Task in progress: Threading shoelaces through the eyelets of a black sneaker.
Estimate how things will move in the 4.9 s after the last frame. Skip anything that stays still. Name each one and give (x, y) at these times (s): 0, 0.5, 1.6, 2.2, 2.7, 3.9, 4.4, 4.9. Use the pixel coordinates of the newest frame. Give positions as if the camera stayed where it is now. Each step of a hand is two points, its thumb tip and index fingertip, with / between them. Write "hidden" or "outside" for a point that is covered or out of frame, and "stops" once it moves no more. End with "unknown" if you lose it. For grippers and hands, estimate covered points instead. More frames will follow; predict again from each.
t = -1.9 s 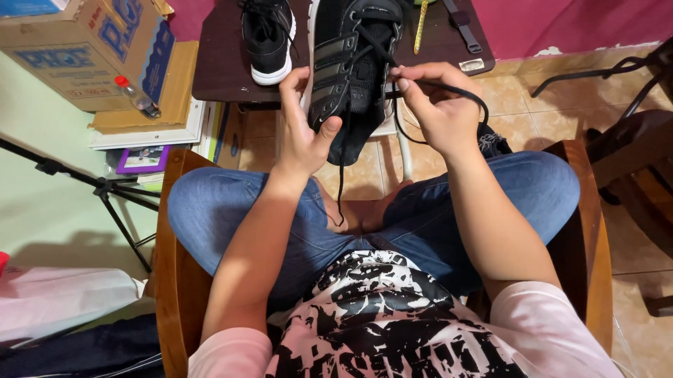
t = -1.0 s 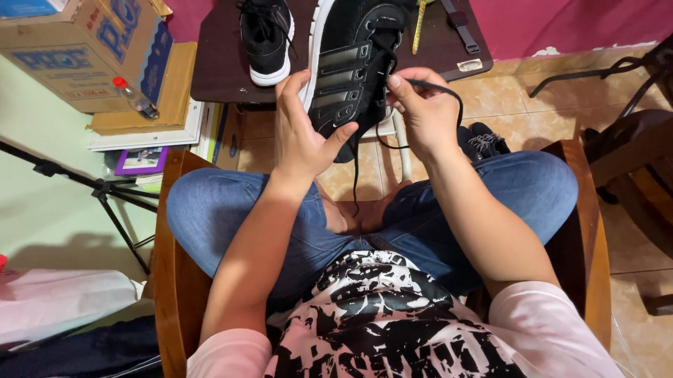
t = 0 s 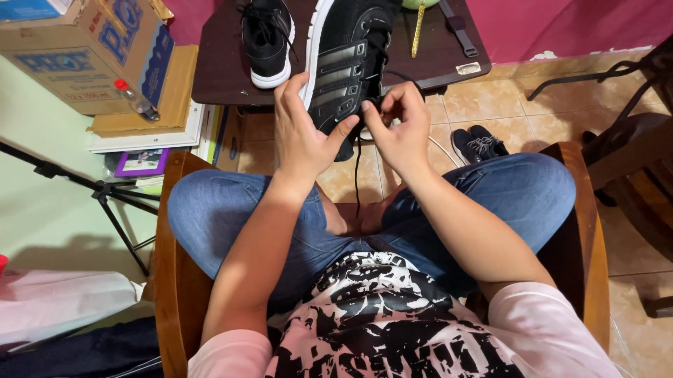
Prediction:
black sneaker with gray stripes: (345, 69) (339, 63) (262, 77) (303, 70) (295, 67) (292, 68) (292, 69) (280, 65)
black shoelace: (373, 100) (363, 116) (312, 141) (349, 109) (354, 115) (354, 104) (352, 108) (349, 108)
left hand: (357, 118)/(304, 74) (346, 111)/(300, 72) (257, 114)/(206, 66) (316, 113)/(266, 74) (310, 108)/(259, 71) (291, 116)/(253, 69) (294, 123)/(251, 69) (287, 114)/(236, 69)
right hand: (365, 101)/(384, 106) (360, 116)/(359, 112) (348, 149)/(346, 156) (354, 116)/(362, 97) (358, 120)/(366, 120) (368, 119)/(360, 117) (360, 126)/(354, 124) (347, 138)/(342, 133)

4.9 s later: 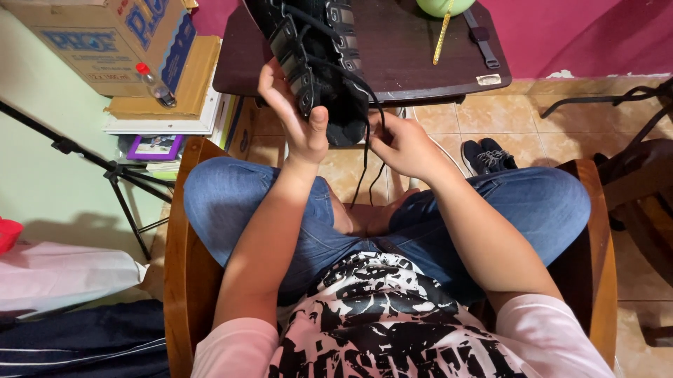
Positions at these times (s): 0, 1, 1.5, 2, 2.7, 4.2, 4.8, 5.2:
black sneaker with gray stripes: (318, 61) (340, 66) (320, 62) (282, 61) (323, 68) (374, 76) (378, 79) (382, 76)
black shoelace: (376, 109) (382, 114) (377, 113) (336, 142) (518, 68) (409, 99) (409, 109) (406, 110)
left hand: (320, 110)/(272, 62) (339, 123)/(298, 68) (320, 114)/(273, 63) (263, 99)/(230, 45) (306, 97)/(278, 51) (361, 108)/(335, 68) (368, 115)/(341, 69) (375, 122)/(340, 70)
right hand: (372, 139)/(367, 134) (382, 121)/(392, 122) (374, 125)/(374, 125) (336, 206)/(352, 221) (528, 67)/(537, 54) (415, 111)/(424, 109) (414, 114)/(428, 108) (413, 114)/(419, 115)

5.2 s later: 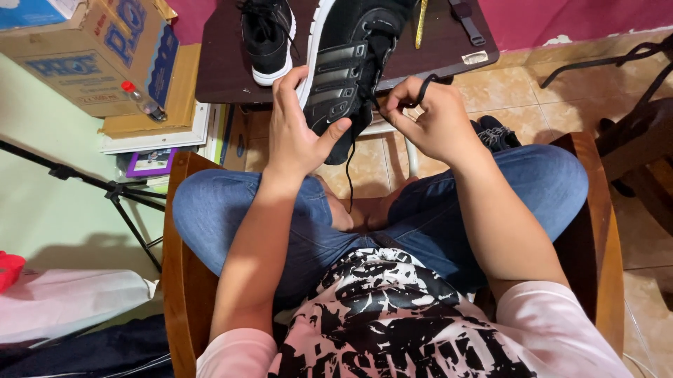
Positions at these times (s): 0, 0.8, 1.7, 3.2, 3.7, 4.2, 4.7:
black sneaker with gray stripes: (347, 71) (335, 69) (333, 64) (340, 73) (334, 69) (304, 63) (305, 65)
black shoelace: (379, 103) (376, 90) (359, 100) (368, 98) (365, 101) (351, 130) (350, 98)
left hand: (346, 120)/(305, 70) (348, 111)/(293, 68) (343, 104)/(291, 67) (340, 144)/(292, 81) (333, 137)/(287, 79) (318, 121)/(265, 79) (315, 127)/(267, 78)
right hand: (387, 106)/(392, 107) (371, 97)/(377, 82) (351, 116)/(350, 111) (371, 118)/(382, 92) (363, 125)/(387, 121) (343, 138)/(372, 155) (358, 119)/(367, 111)

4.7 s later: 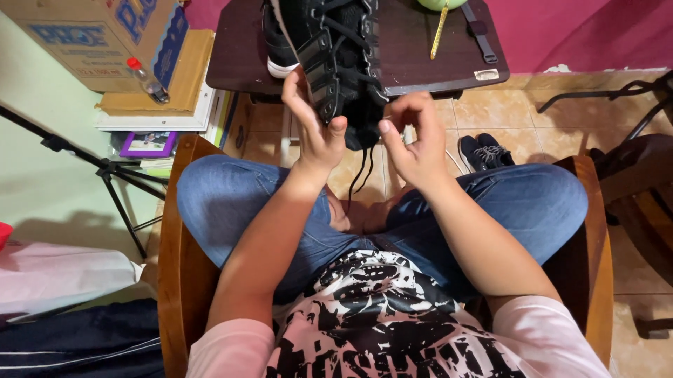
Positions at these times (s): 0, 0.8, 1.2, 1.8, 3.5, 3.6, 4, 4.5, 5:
black sneaker with gray stripes: (339, 61) (345, 60) (353, 61) (354, 58) (344, 56) (349, 57) (355, 60) (361, 59) (365, 58)
black shoelace: (379, 99) (383, 90) (388, 89) (387, 100) (431, 158) (429, 151) (396, 85) (388, 93) (386, 95)
left hand: (342, 123)/(297, 70) (371, 108)/(311, 73) (378, 110)/(319, 74) (377, 108)/(319, 73) (350, 105)/(300, 61) (358, 104)/(307, 63) (368, 104)/(313, 65) (364, 108)/(320, 67) (369, 113)/(326, 70)
right hand: (385, 120)/(394, 113) (374, 117)/(383, 93) (402, 102)/(384, 94) (382, 110)/(388, 113) (566, 77)/(579, 81) (466, 62)/(468, 57) (383, 91)/(384, 76) (376, 96)/(375, 87) (373, 98)/(372, 92)

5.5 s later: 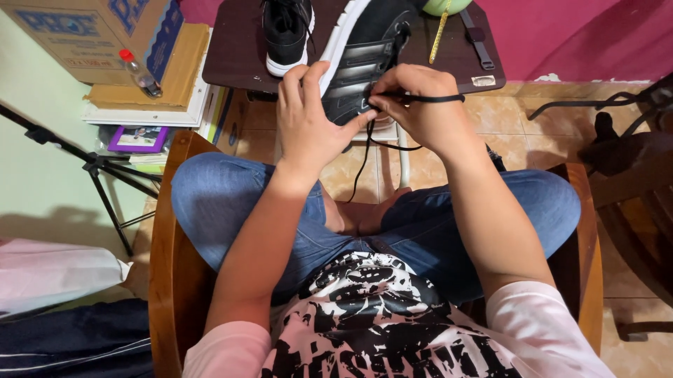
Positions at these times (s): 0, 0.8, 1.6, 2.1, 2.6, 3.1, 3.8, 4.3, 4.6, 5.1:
black sneaker with gray stripes: (364, 59) (348, 58) (265, 37) (282, 54) (383, 68) (358, 61) (352, 61) (366, 67) (362, 63) (351, 59)
black shoelace: (389, 98) (373, 81) (314, 148) (311, 134) (391, 96) (369, 112) (362, 64) (372, 54) (367, 49) (358, 50)
left hand: (372, 111)/(325, 66) (353, 95)/(311, 62) (247, 56)/(207, 30) (260, 71)/(227, 31) (363, 120)/(338, 68) (352, 106)/(319, 66) (338, 112)/(312, 63) (344, 112)/(328, 52) (347, 114)/(326, 56) (343, 107)/(317, 62)
right hand: (370, 100)/(378, 95) (361, 100)/(364, 93) (369, 207)/(367, 211) (389, 177)/(386, 178) (392, 99)/(394, 88) (358, 122)/(363, 111) (371, 117)/(394, 64) (405, 104)/(396, 67) (398, 104)/(391, 66) (372, 103)/(380, 87)

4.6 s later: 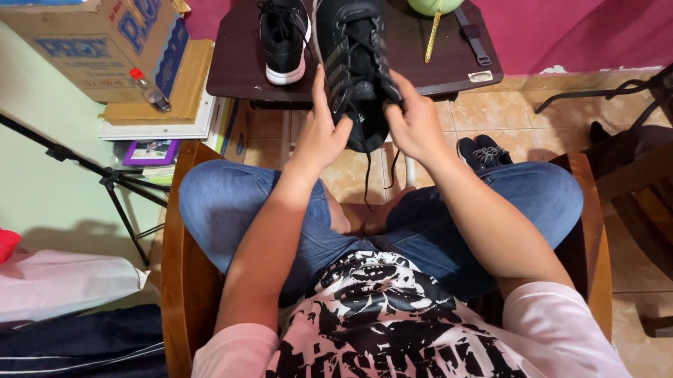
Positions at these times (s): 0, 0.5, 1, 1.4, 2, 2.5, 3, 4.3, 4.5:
black sneaker with gray stripes: (355, 68) (345, 65) (332, 63) (346, 65) (362, 75) (363, 85) (357, 74) (339, 67) (338, 68)
black shoelace: (360, 55) (352, 55) (339, 55) (357, 59) (368, 66) (368, 73) (360, 63) (341, 47) (341, 49)
left hand: (344, 118)/(320, 64) (341, 112)/(313, 70) (328, 105)/(299, 65) (340, 106)/(312, 61) (340, 115)/(327, 64) (350, 116)/(343, 76) (357, 111)/(359, 75) (367, 109)/(302, 65) (366, 108)/(303, 61)
right hand: (393, 106)/(384, 70) (369, 106)/(375, 90) (362, 122)/(370, 130) (382, 98)/(395, 86) (399, 109)/(390, 66) (391, 95)/(380, 85) (380, 110)/(386, 70) (369, 110)/(373, 100) (381, 100)/(384, 108)

